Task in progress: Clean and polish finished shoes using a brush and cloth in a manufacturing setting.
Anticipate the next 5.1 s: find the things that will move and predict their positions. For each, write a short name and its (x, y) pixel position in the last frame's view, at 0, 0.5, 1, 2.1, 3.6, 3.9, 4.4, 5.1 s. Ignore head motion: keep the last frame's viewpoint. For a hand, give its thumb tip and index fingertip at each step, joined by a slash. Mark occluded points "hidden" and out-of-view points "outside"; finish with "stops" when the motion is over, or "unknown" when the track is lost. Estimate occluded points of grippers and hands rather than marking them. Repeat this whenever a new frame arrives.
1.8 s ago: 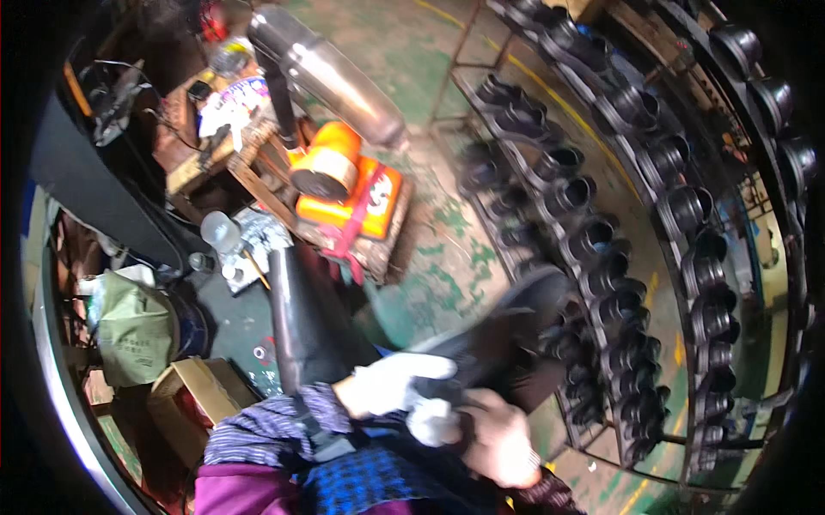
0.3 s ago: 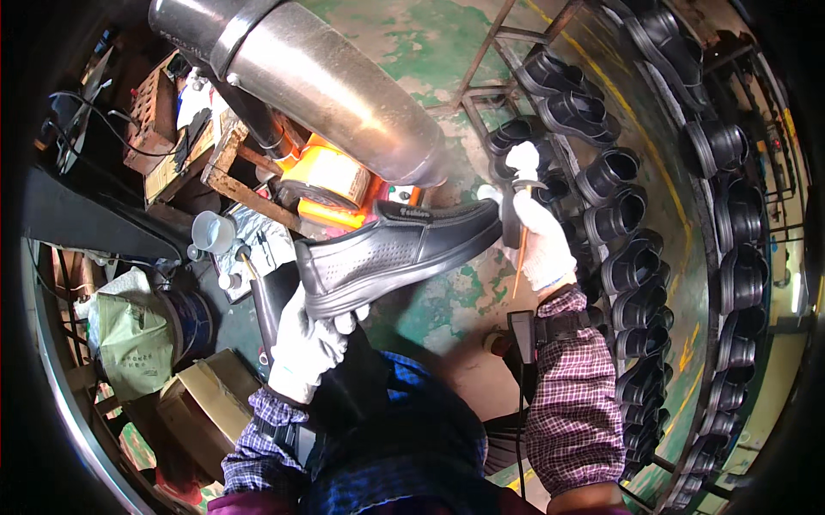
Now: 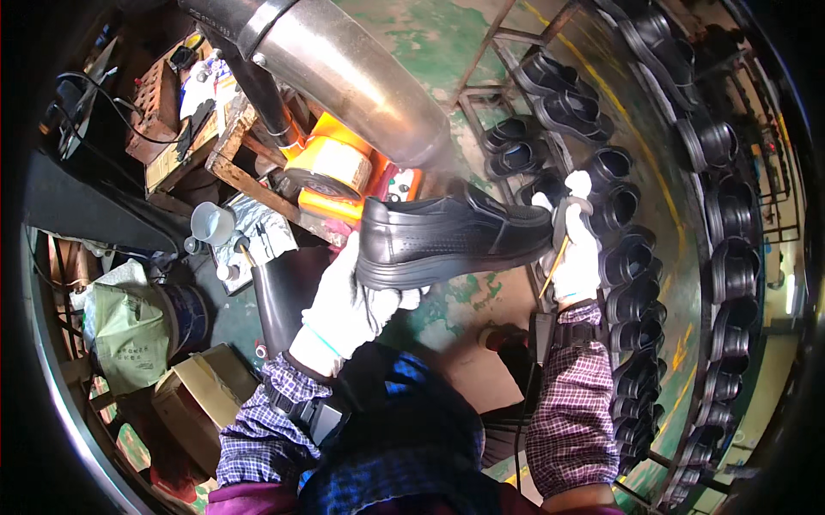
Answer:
black slip-on shoe: (451, 238) (413, 373) (374, 405) (358, 413) (364, 398) (387, 385) (521, 401) (460, 403)
wooden stick brush with white cloth tip: (567, 234) (500, 334) (410, 376) (382, 380) (509, 354) (378, 436) (474, 460) (474, 462)
left hand: (356, 232)/(408, 235) (346, 372)/(369, 364) (335, 411)/(351, 397) (326, 416)/(302, 393) (320, 424)/(273, 386) (322, 420)/(288, 372) (441, 461)/(444, 399) (389, 424)/(426, 409)
right hand: (576, 206)/(559, 198) (500, 306)/(495, 298) (403, 401)/(409, 390) (363, 407)/(383, 400) (473, 369)/(471, 371) (377, 461)/(384, 450) (448, 475)/(449, 458) (461, 485)/(445, 469)

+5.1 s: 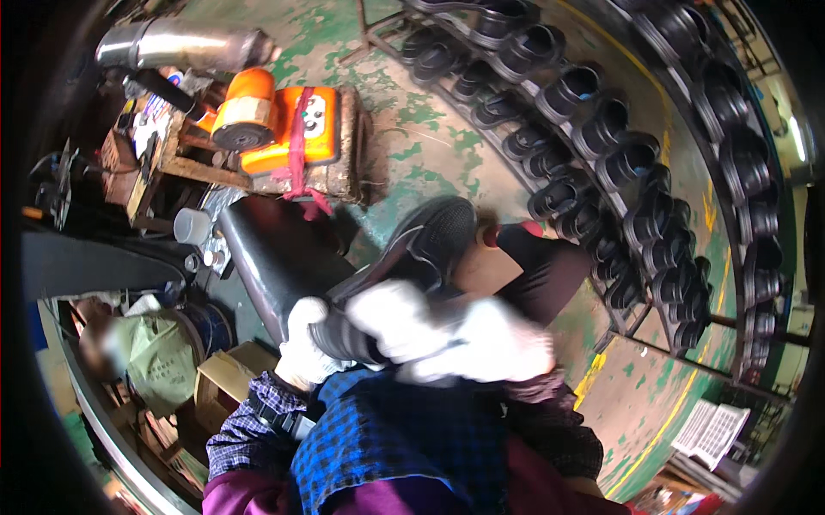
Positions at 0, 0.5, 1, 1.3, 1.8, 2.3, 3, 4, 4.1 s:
black slip-on shoe: (402, 268) (388, 282) (375, 134) (365, 106) (362, 115) (352, 171) (467, 212) (628, 337) (638, 335)
wooden stick brush with white cloth tip: (432, 332) (507, 204) (504, 77) (477, 28) (473, 38) (450, 58) (484, 209) (605, 344) (627, 337)
left hand: (322, 304)/(372, 289) (284, 281)/(337, 279) (278, 161)/(307, 142) (273, 143)/(314, 122) (273, 150)/(308, 131) (276, 206)/(314, 173) (396, 239)/(453, 247) (365, 223)/(367, 209) (370, 223)/(374, 213)
right hand: (417, 364)/(404, 352) (511, 188)/(490, 187) (495, 53)/(491, 52) (465, 6)/(457, 13) (466, 21)/(455, 28) (453, 48)/(427, 55) (475, 237)/(499, 223) (601, 353)/(608, 355) (621, 350)/(627, 349)

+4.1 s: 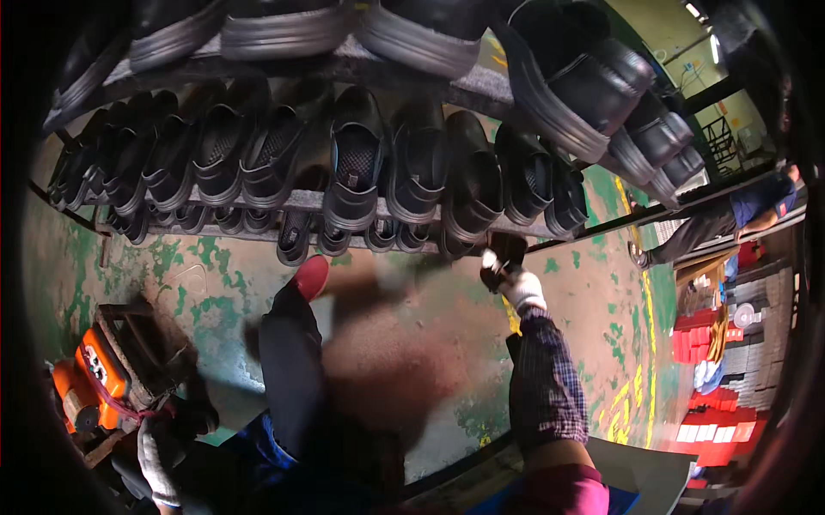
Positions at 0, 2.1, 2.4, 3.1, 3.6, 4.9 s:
black slip-on shoe: hidden (206, 392) (201, 412) (153, 311) (149, 272) (173, 324)
wooden stick brush with white cloth tip: (495, 268) (211, 509) (106, 313) (58, 259) (45, 239) (92, 281)
left hand: (153, 437)/(156, 418) (165, 502)/(160, 474) outside/(144, 471) (93, 427)/(92, 401) (78, 409)/(76, 381) unknown
right hand: (500, 285)/(508, 276) (207, 499)/(193, 496) (115, 353)/(118, 334) (52, 262)/(57, 265) unknown

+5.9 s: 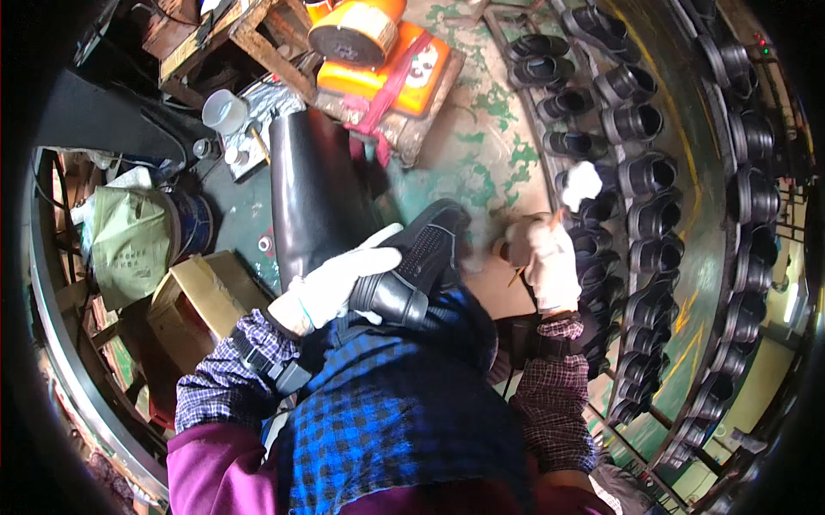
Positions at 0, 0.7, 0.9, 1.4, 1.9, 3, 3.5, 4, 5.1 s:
black slip-on shoe: (412, 264) (394, 302) (396, 305) (391, 304) (413, 292) (395, 285) (394, 275) (397, 282) (393, 292)
wooden stick brush with white cloth tip: (561, 216) (404, 286) (426, 269) (388, 280) (558, 257) (510, 233) (490, 223) (455, 221) (437, 234)
left hand: (394, 259)/(405, 238) (375, 306)/(392, 277) (372, 299)/(394, 278) (365, 298)/(379, 271) (351, 331)/(379, 272) (335, 305)/(342, 271) (358, 324)/(359, 297) (355, 321)/(357, 315) (348, 329)/(351, 320)
right hand: (532, 234)/(526, 232) (401, 312)/(415, 305) (407, 307)/(419, 299) (388, 306)/(403, 300) (548, 235)/(540, 240) (515, 210)/(479, 202) (478, 209)/(466, 208) (444, 248)/(462, 245) (435, 260)/(455, 257)

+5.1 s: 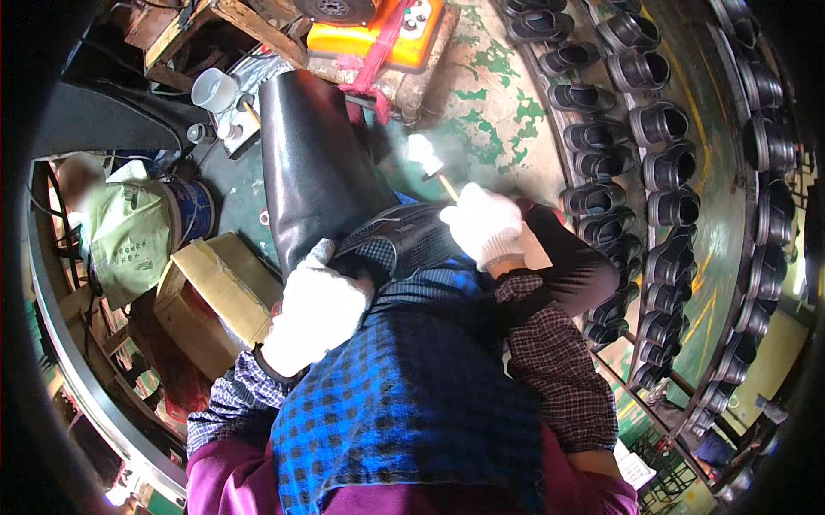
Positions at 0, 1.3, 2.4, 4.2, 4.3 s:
black slip-on shoe: (402, 247) (394, 241) (363, 254) (361, 269) (361, 269)
wooden stick brush with white cloth tip: (446, 184) (496, 155) (411, 169) stops
left hand: (355, 290)/(358, 280) (346, 287)/(347, 280) (341, 279)/(332, 267) (363, 207)/(374, 219) (362, 205)/(374, 217)
right hand: (445, 212)/(466, 208) (487, 178)/(503, 181) (397, 206)/(425, 198) (395, 203)/(414, 207) (394, 207)/(412, 210)

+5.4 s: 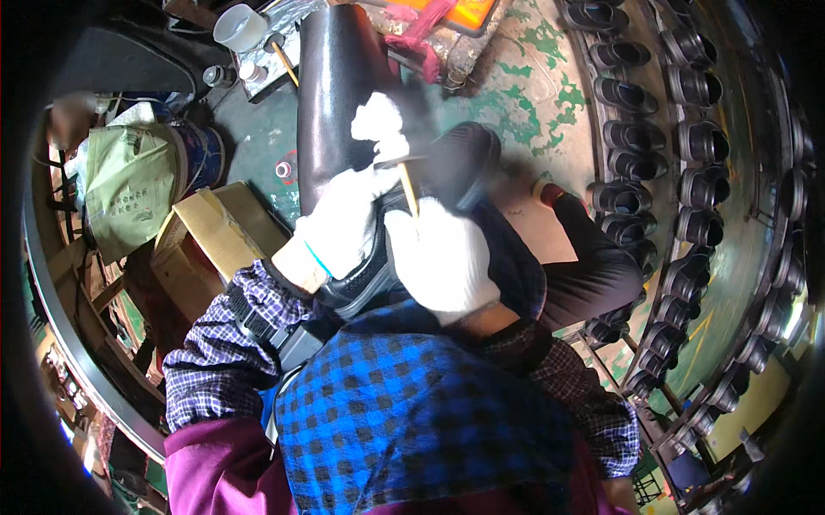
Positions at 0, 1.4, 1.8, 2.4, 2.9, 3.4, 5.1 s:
black slip-on shoe: (387, 238) (407, 234) (412, 228) (402, 226) (407, 208) (425, 244) outside
wooden stick brush with white cloth tip: (405, 178) (475, 148) (507, 139) (486, 115) (316, 238) (462, 224) outside
right hand: (401, 231)/(405, 234) (446, 182)/(473, 192) (469, 168)/(490, 179) (456, 144)/(473, 164) (352, 271)/(368, 263) (462, 272)/(460, 252) outside

